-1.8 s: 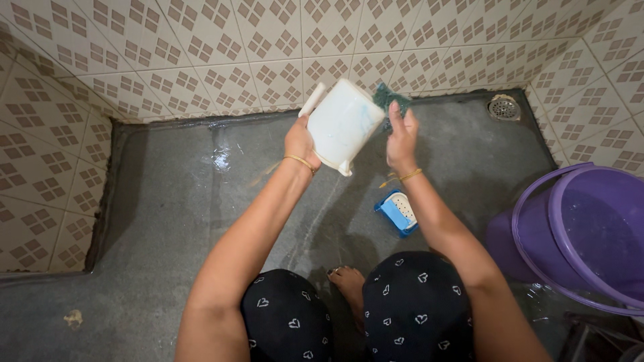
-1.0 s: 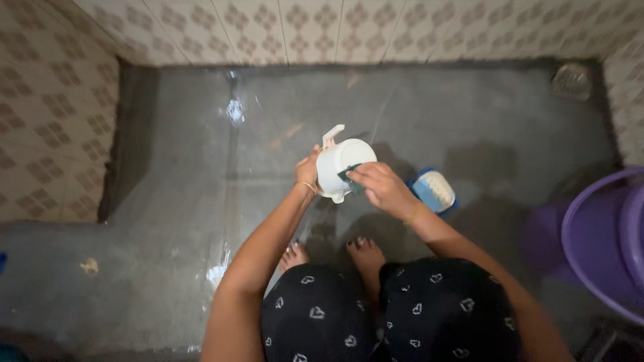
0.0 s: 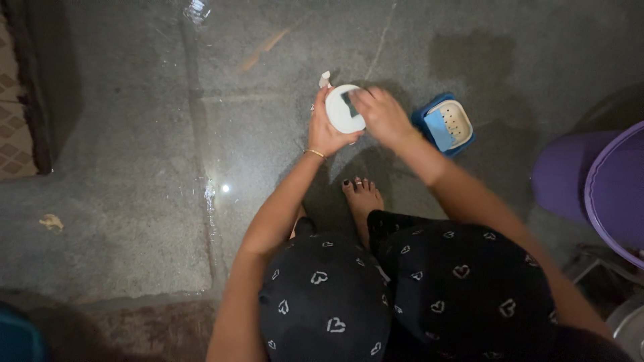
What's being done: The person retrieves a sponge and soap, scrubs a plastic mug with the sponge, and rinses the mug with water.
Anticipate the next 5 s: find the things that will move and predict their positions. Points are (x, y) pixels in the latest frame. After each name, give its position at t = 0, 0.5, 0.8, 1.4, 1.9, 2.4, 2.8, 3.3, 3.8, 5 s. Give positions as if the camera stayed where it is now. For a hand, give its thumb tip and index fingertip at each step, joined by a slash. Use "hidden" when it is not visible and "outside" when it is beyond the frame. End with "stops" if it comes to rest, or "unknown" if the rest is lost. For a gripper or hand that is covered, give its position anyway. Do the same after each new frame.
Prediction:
white plastic mug: (346, 110) (347, 105) (349, 114) (355, 123) (355, 120) (350, 116) (350, 111) (345, 103) (345, 113) (335, 138)
green scrub sponge: (351, 104) (350, 114) (396, 97) (330, 115) (328, 125) (322, 139) (334, 129) (334, 94) (360, 107) (338, 123)
left hand: (362, 133)/(326, 87) (355, 130)/(324, 82) (352, 137)/(324, 83) (341, 153)/(324, 97) (340, 152)/(324, 105) (338, 142)/(322, 102) (340, 148)/(321, 100) (347, 142)/(309, 106) (332, 86)/(328, 98) (317, 149)/(327, 145)
right hand: (362, 115)/(352, 96) (354, 123)/(351, 105) (394, 104)/(391, 96) (335, 116)/(330, 102) (336, 135)/(328, 115) (339, 148)/(327, 139) (349, 141)/(338, 129) (339, 111)/(328, 97) (363, 120)/(363, 103) (343, 141)/(327, 129)

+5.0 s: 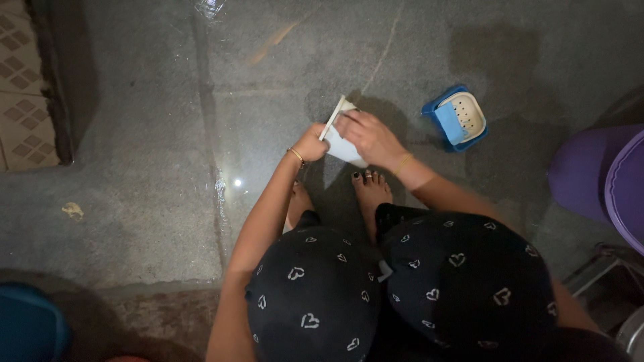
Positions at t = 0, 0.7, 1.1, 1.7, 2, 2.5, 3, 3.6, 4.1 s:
white plastic mug: (345, 134) (345, 136) (347, 136) (340, 139) (345, 136) (344, 134) (359, 129) (347, 132) (352, 131)
green scrub sponge: (347, 119) (343, 121) hidden hidden hidden hidden hidden hidden (364, 100)
left hand: (327, 145)/(337, 140) (324, 133)/(333, 131) (325, 131)/(329, 130) (316, 143)/(324, 142) (322, 143)/(330, 140) (321, 141)/(330, 137) (332, 133)/(332, 128) (325, 128)/(334, 122) (323, 131)/(333, 125)
right hand: (352, 137)/(336, 125) (345, 148)/(335, 134) (339, 143)/(332, 135) (355, 137)/(347, 121) (352, 140)/(344, 126) (365, 136)/(354, 120) (345, 134)/(336, 119) (365, 122)/(358, 99) (368, 109)/(360, 93)

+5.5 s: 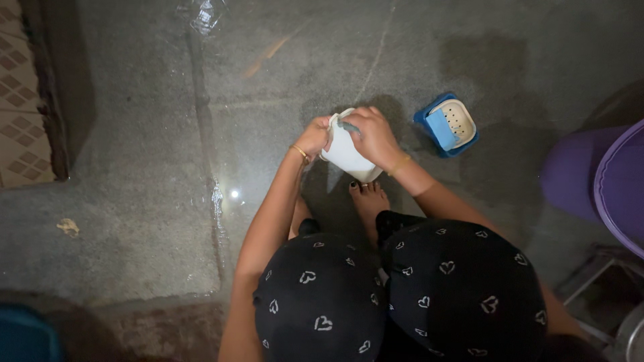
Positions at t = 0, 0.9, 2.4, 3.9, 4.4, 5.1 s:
green scrub sponge: (348, 127) (352, 126) (361, 133) (368, 127) (356, 132) (346, 135)
left hand: (333, 139)/(344, 132) (337, 136)/(348, 128) (345, 134)/(355, 129) (329, 115)/(335, 133) stops
right hand: (352, 134)/(343, 120) (357, 133)/(349, 121) (363, 136)/(352, 125) (372, 133)/(363, 117) (356, 137)/(347, 124) (352, 139)/(342, 127)

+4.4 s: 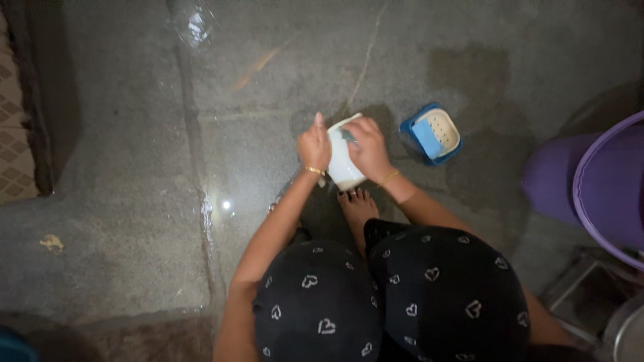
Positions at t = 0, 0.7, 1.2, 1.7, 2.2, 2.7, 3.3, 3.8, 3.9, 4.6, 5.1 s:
white plastic mug: (345, 153) (344, 156) (352, 150) (361, 142) (357, 144) (350, 146) (346, 151) (340, 152) (341, 149) (347, 142) (352, 135)
green scrub sponge: (347, 136) (338, 139) (368, 111) (381, 106) (332, 144) (333, 145) (355, 130) (343, 142) (352, 134) (371, 134) (344, 152)
left hand: (320, 117)/(323, 133) (319, 116)/(325, 134) (314, 108)/(332, 121) (348, 155)/(345, 130) (342, 139)/(340, 138) (348, 157)/(345, 135) (342, 164)/(337, 140) (338, 158)/(342, 126) (339, 153)/(328, 124) (347, 163)/(337, 146) (343, 168)/(342, 148)
right hand: (347, 141)/(339, 128) (343, 143)/(334, 131) (355, 117)/(354, 107) (372, 108)/(373, 100) (345, 144)/(337, 136) (345, 149)/(332, 142) (354, 137)/(343, 126) (348, 149)/(336, 135) (353, 141)/(344, 126) (371, 137)/(364, 121) (348, 153)/(338, 143)

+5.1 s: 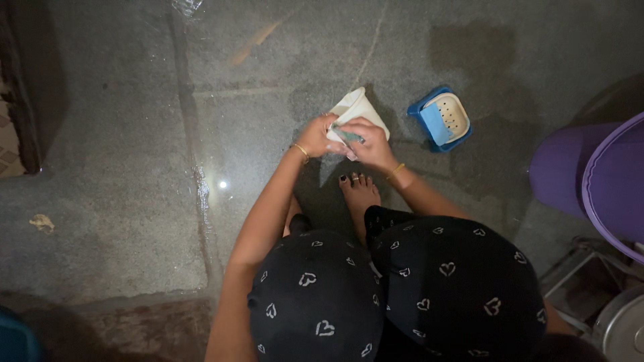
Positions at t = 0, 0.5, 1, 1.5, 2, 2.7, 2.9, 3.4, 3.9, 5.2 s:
white plastic mug: (357, 118) (362, 110) (361, 108) (361, 110) (359, 107) (362, 107) (362, 109) (356, 120) (352, 126) (340, 119)
green scrub sponge: (348, 136) (345, 139) (345, 137) (344, 145) (342, 139) (343, 135) (346, 130) (376, 100) (361, 118) (374, 121)
left hand: (346, 152)/(346, 131) (345, 150)/(347, 130) (345, 147)/(347, 136) (343, 144)/(344, 137) (342, 146)/(345, 136) (341, 147)/(344, 134) (346, 149)/(348, 135) (346, 146)/(346, 133) (354, 132)/(336, 128) (352, 152)/(343, 122)
right hand: (353, 137)/(343, 126) (350, 141)/(340, 129) (351, 143)/(340, 132) (344, 151)/(336, 140) (346, 138)/(339, 127) (346, 144)/(336, 133) (351, 134)/(344, 119) (369, 98)/(375, 93) (350, 122)/(349, 114) (365, 125)/(364, 116)

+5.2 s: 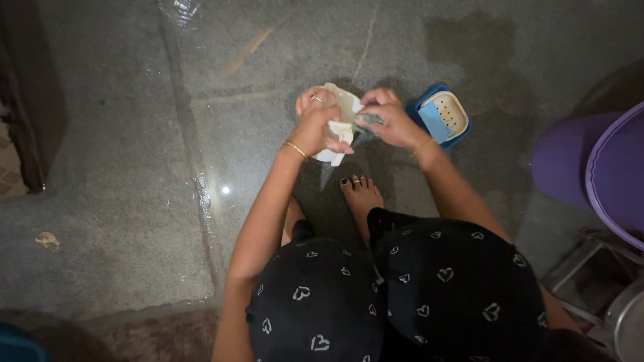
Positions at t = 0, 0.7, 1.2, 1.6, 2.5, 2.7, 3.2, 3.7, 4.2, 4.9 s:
white plastic mug: (335, 121) (324, 109) (332, 110) (332, 108) (332, 110) (335, 110) (335, 110) (337, 109) (337, 109) (332, 120)
green scrub sponge: (369, 121) (348, 127) (338, 137) (340, 138) (338, 136) (339, 138) (336, 127) (341, 135) (351, 135) (350, 89)
left hand: (349, 153)/(338, 124) (332, 141)/(325, 133) (330, 147)/(321, 138) (331, 143)/(323, 132) (331, 145)/(325, 137) (333, 144)/(328, 137) (334, 146)/(326, 134) (333, 142)/(324, 135) (340, 142)/(331, 131) (344, 148)/(338, 137)
right hand: (361, 126)/(359, 116) (337, 129)/(337, 121) (326, 138)/(328, 128) (329, 133)/(329, 123) (330, 136)/(329, 128) (329, 141)/(326, 132) (328, 130)/(327, 122) (331, 135)/(330, 126) (340, 130)/(345, 123) (338, 83)/(352, 92)

